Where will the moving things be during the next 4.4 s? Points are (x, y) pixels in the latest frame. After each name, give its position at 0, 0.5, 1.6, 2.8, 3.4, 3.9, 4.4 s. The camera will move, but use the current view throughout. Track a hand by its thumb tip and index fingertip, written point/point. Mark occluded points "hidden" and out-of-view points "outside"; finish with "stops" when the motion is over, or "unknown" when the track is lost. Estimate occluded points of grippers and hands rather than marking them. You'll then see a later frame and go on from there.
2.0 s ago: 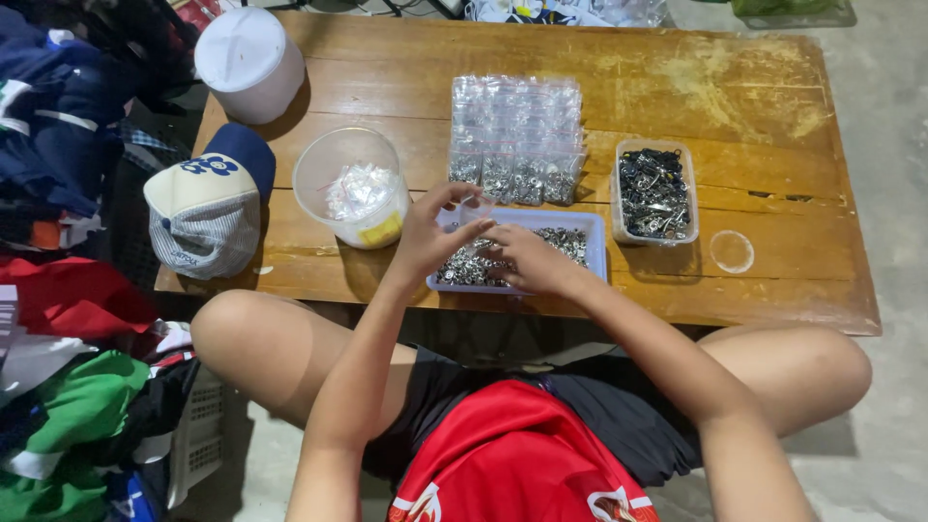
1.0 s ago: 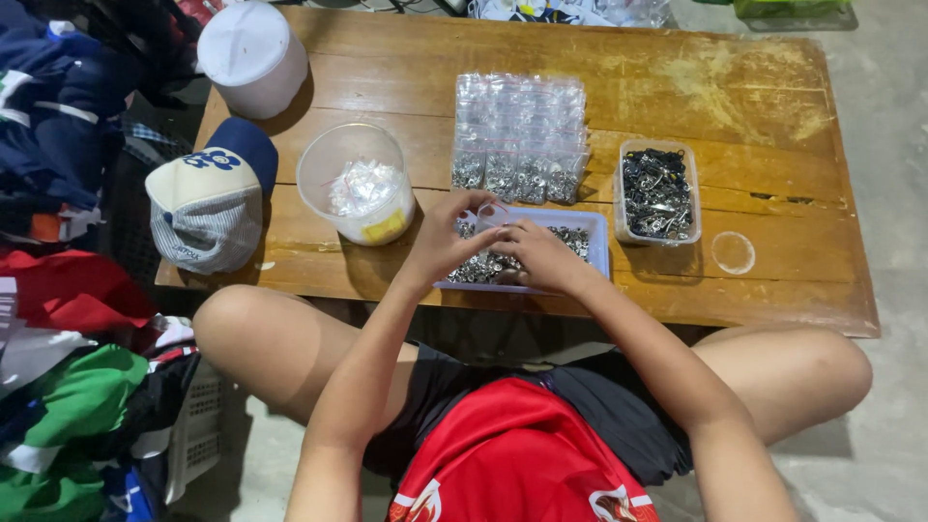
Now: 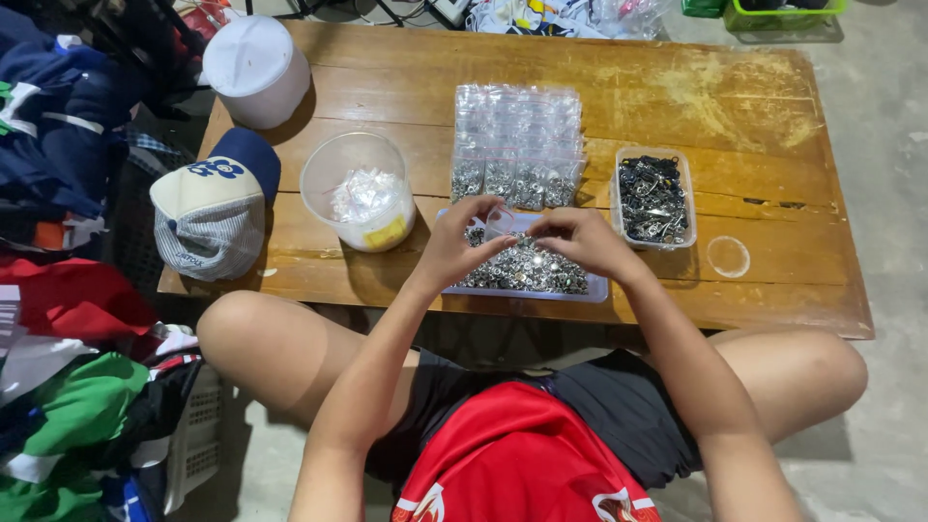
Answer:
small clear zip bag of metal fasteners: (497, 225) (506, 236) (512, 244) (448, 212) (440, 211) (435, 206) (465, 220)
left hand: (516, 241)/(503, 202) (528, 252)/(519, 209) (534, 261)/(525, 222) (427, 176)/(452, 162) (454, 218)/(451, 170) (419, 177)/(448, 165) (455, 190)/(480, 182)
right hand: (537, 245)/(528, 234) (548, 223)/(537, 209) (544, 224)/(524, 232) (514, 263)/(501, 255) (522, 260)/(519, 259) (527, 231)/(519, 220) (548, 207)/(536, 208)

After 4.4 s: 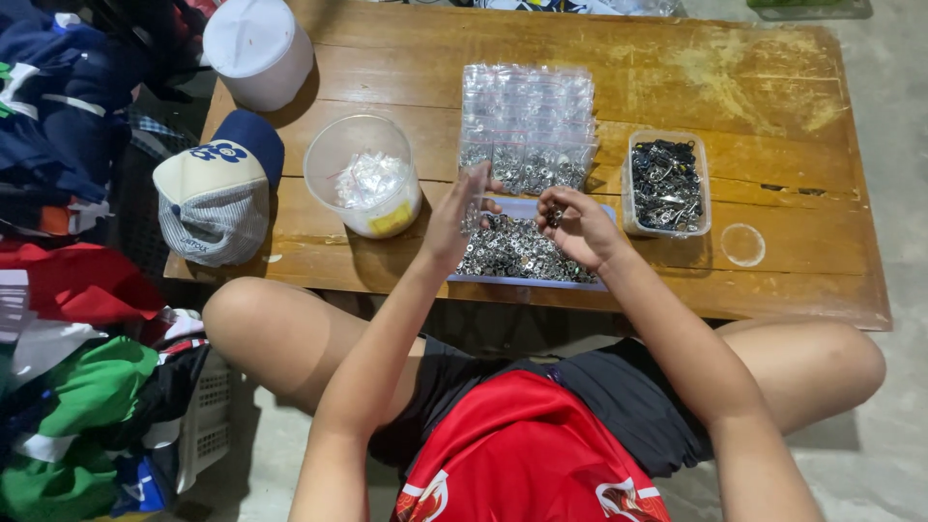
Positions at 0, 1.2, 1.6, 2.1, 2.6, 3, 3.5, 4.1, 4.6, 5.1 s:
small clear zip bag of metal fasteners: (473, 206) (531, 228) (533, 227) (468, 191) (471, 179) (499, 189) (479, 198) (505, 211) (533, 233) (534, 231)
handful of silver metal fasteners: hidden hidden hidden hidden hidden hidden (541, 229) (556, 207) (564, 204) hidden
left hand: (463, 176)/(488, 167) (548, 249)/(541, 206) (557, 243)/(552, 206) (433, 159)/(480, 141) (451, 170)/(476, 136) (521, 215)/(509, 161) (483, 192)/(494, 177) (527, 226)/(525, 195) (554, 257)/(547, 215) (558, 256)/(549, 218)
right hand: (558, 193)/(546, 194) (590, 176)/(554, 183) (577, 187)/(538, 190) (521, 245)/(511, 225) (519, 255)/(515, 249) (528, 234)/(521, 225) (535, 212)/(524, 217) (560, 186)/(548, 189) (585, 174)/(564, 183) (581, 175)/(555, 184)

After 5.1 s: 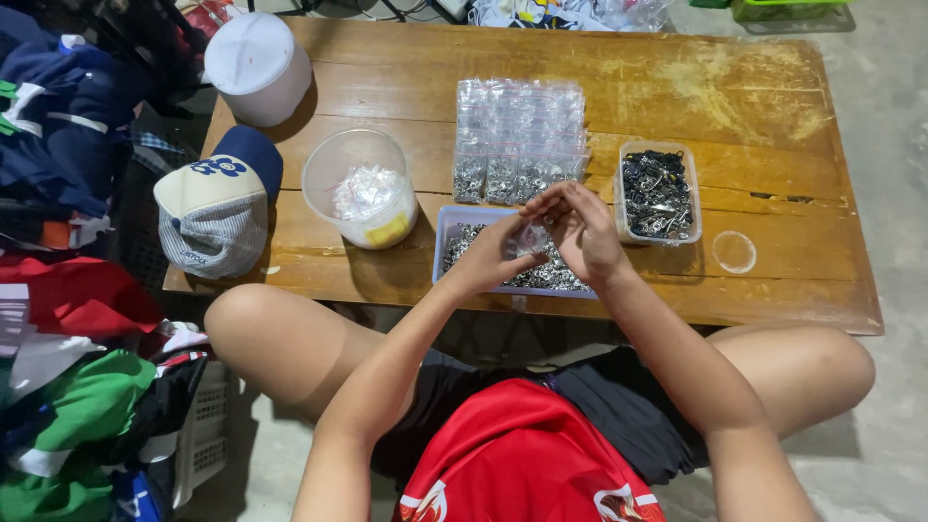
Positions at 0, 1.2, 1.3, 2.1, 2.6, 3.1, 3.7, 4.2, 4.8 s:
small clear zip bag of metal fasteners: (528, 239) (508, 209) (521, 204) (528, 208) (490, 203) (479, 199) (473, 204) (469, 202) (483, 194)
left hand: (551, 263)/(542, 227) (524, 217)/(498, 190) (523, 215)/(504, 185) (528, 221)/(525, 219) (479, 198)/(493, 179) (437, 172)/(498, 164) (443, 184)/(489, 180) (453, 182)/(483, 158) (505, 207)/(488, 157)
right hand: (571, 185)/(547, 193) (503, 248)/(505, 252) (516, 239)/(513, 236) (534, 237)/(532, 222) (535, 269)/(532, 245) (536, 270)/(527, 263) (526, 266)/(521, 249) (532, 254)/(527, 243) (539, 258)/(533, 243)

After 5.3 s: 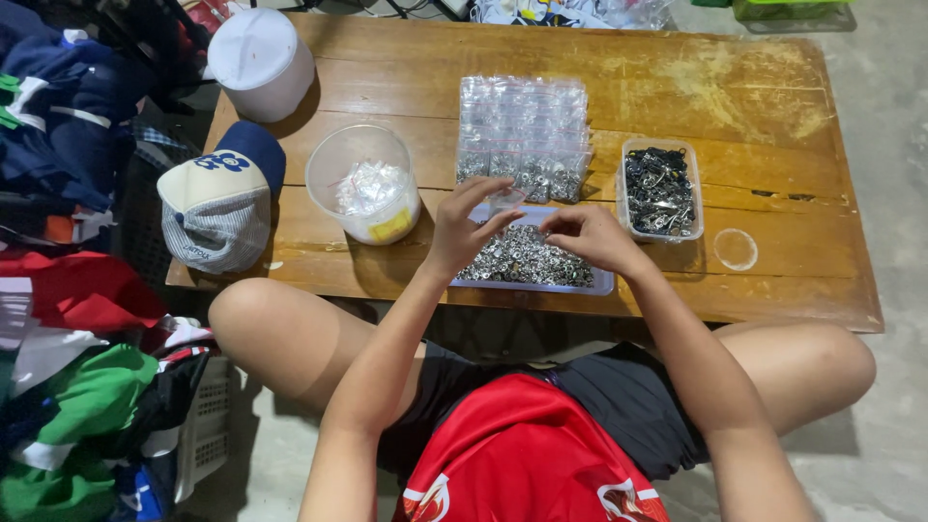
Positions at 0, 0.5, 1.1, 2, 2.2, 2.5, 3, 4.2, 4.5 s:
small clear zip bag of metal fasteners: (500, 202) (530, 230) (532, 225) (483, 200) (488, 205) (484, 210) (490, 195) (510, 219) (504, 224)
left hand: (523, 215)/(515, 179) (545, 250)/(545, 211) (547, 244)/(546, 203) (511, 225)/(498, 165) (507, 225)/(507, 183) (482, 195)/(499, 170) (506, 201)/(508, 166) (541, 229)/(529, 186) (534, 226)/(523, 193)
right hand: (547, 242)/(537, 228) (551, 218)/(544, 206) (551, 208)/(543, 193) (529, 257)/(525, 254) (535, 253)/(530, 246) (542, 245)/(530, 237) (552, 233)/(538, 218) (561, 220)/(543, 197) (522, 267)/(513, 239)

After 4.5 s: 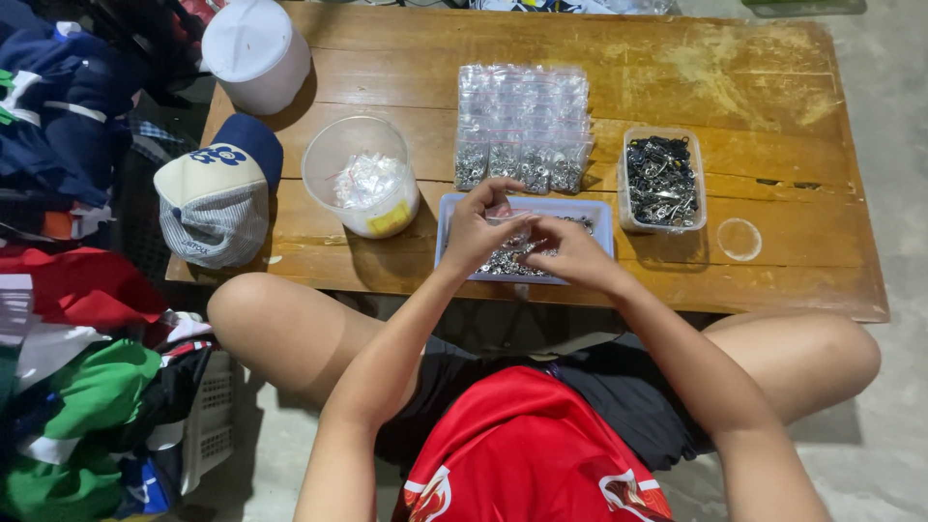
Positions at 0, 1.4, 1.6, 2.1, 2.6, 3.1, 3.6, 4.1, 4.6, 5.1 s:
small clear zip bag of metal fasteners: (502, 218) (532, 204) (536, 174) (475, 173) (477, 170) stops
left hand: (533, 219)/(521, 186) (512, 203)/(509, 183) (445, 161)/(443, 148) (430, 153)/(427, 143) (426, 151)/(423, 141) (417, 152)/(416, 142) (415, 151)/(414, 144) (389, 185)/(376, 162) (387, 181)/(361, 173) (459, 189)/(473, 205)
right hand: (522, 261)/(512, 232) (534, 227)/(533, 209) (540, 192)/(542, 176) (472, 197)/(468, 182) (481, 167)/(484, 158) (479, 158)/(487, 132) (440, 194)/(459, 209) (533, 201)/(533, 190) (595, 203)/(592, 194) (538, 242)/(534, 224)

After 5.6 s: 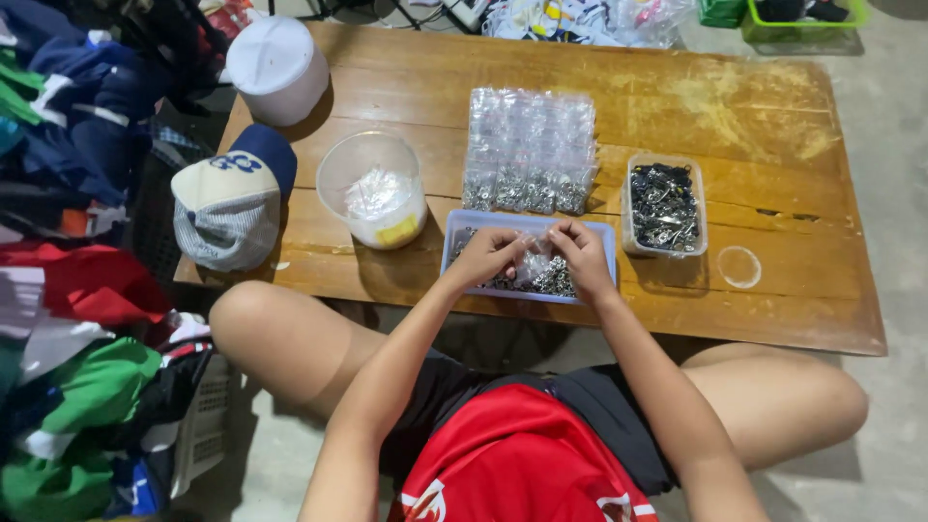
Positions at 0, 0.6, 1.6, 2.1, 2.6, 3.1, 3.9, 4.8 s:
small empty clear zip bag: (534, 258) (532, 253) (530, 251) (525, 249) (521, 244) (521, 246) (526, 239) (528, 239)
left hand: (531, 238)/(524, 262) (525, 229)/(521, 250) (540, 265)/(549, 221) (539, 261)/(537, 225) (537, 251)/(530, 211) (530, 254)/(534, 216) (539, 252)/(537, 206) (536, 247)/(530, 210)
right hand: (552, 230)/(548, 233) (541, 239)/(543, 237) (540, 247)/(539, 250) (540, 243)/(541, 251) (528, 252)/(534, 236) (531, 251)/(530, 249) (539, 245)/(533, 240) (529, 247)/(533, 234)

